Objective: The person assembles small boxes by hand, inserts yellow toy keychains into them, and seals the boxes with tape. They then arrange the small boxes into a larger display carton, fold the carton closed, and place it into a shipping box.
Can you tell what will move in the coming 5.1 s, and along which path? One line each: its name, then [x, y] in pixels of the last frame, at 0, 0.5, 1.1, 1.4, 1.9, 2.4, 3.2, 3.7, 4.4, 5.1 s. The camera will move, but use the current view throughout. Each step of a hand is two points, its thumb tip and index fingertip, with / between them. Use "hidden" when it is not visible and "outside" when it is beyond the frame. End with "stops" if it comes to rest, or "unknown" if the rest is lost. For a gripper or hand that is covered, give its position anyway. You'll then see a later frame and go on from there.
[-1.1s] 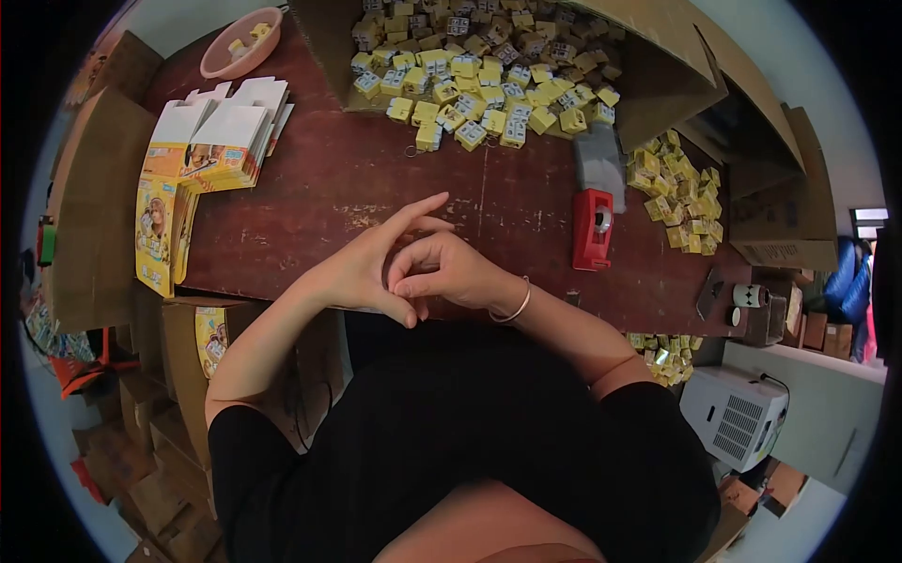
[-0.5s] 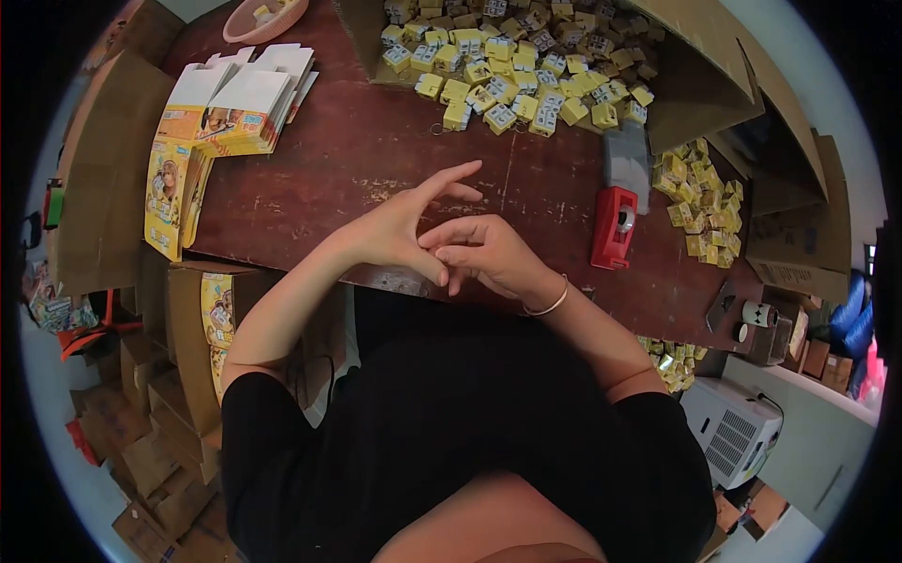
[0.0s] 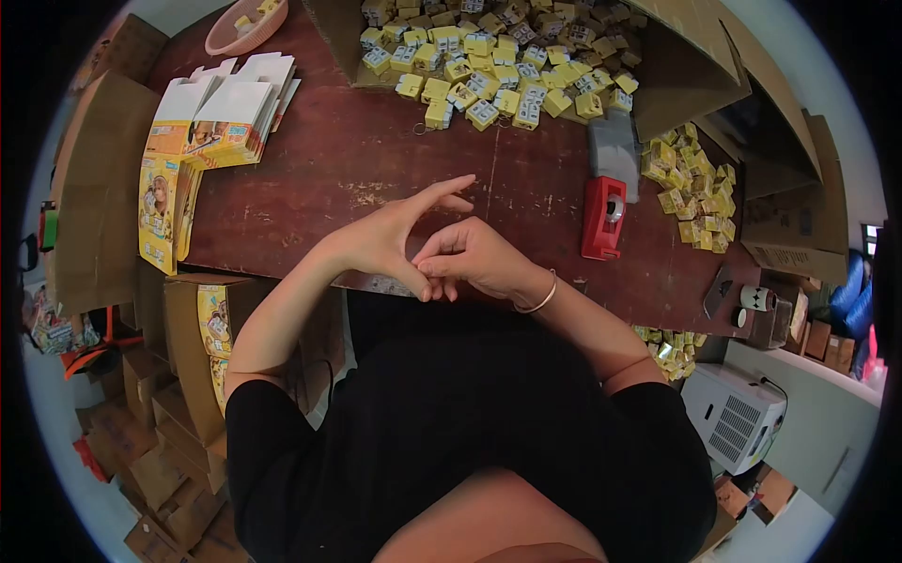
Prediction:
yellow and white display carton: [218, 129] [218, 129] [218, 129] [218, 129] [218, 129] [213, 127] [207, 186] [312, 217] [337, 244] [333, 257]
small gray tape wad: hidden hidden [564, 193] [619, 185] [595, 168] [564, 179] stops
left hand: [433, 301]/[471, 176] [440, 305]/[477, 180] [400, 250]/[415, 199] [392, 251]/[405, 210] [362, 203]/[372, 176] [229, 102]/[225, 101] [294, 220]/[276, 222] [259, 257]/[266, 228] [294, 286]/[295, 257] [324, 284]/[247, 283]
right hand: [421, 271]/[421, 273] [425, 268]/[413, 259] [578, 195]/[578, 191] [627, 190]/[624, 184] [606, 166]/[599, 161] [607, 175]/[605, 170] [245, 136]/[230, 151] [415, 146]/[394, 160] [385, 216]/[388, 188] [374, 217]/[387, 212]

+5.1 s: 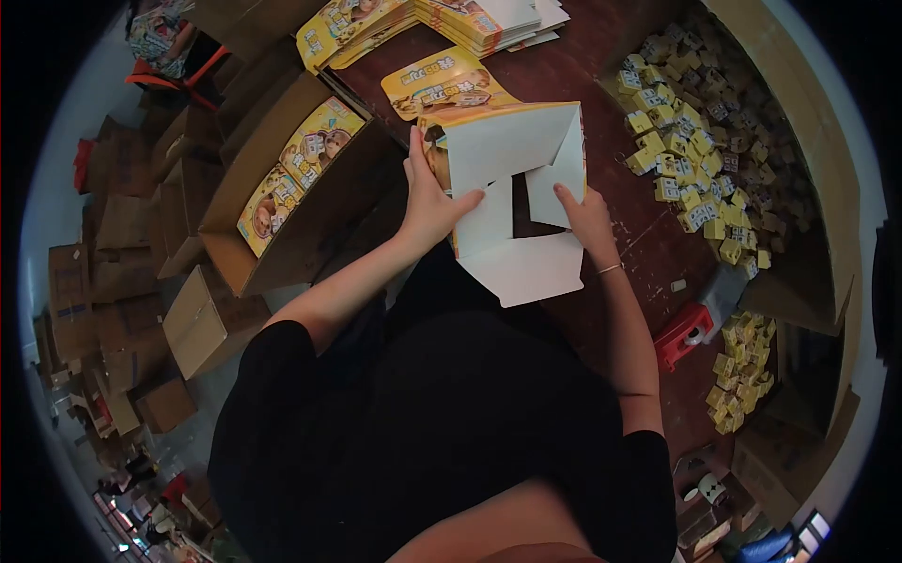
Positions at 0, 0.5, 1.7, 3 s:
yellow and white display carton: [507, 183] [523, 189] [531, 126] [586, 129]
left hand: [480, 195]/[412, 131] [496, 198]/[433, 149] [473, 284]/[484, 249] [576, 272]/[595, 258]
right hand: [556, 187]/[559, 192] [599, 258]/[611, 245] [518, 222]/[511, 198] [682, 460]/[687, 485]

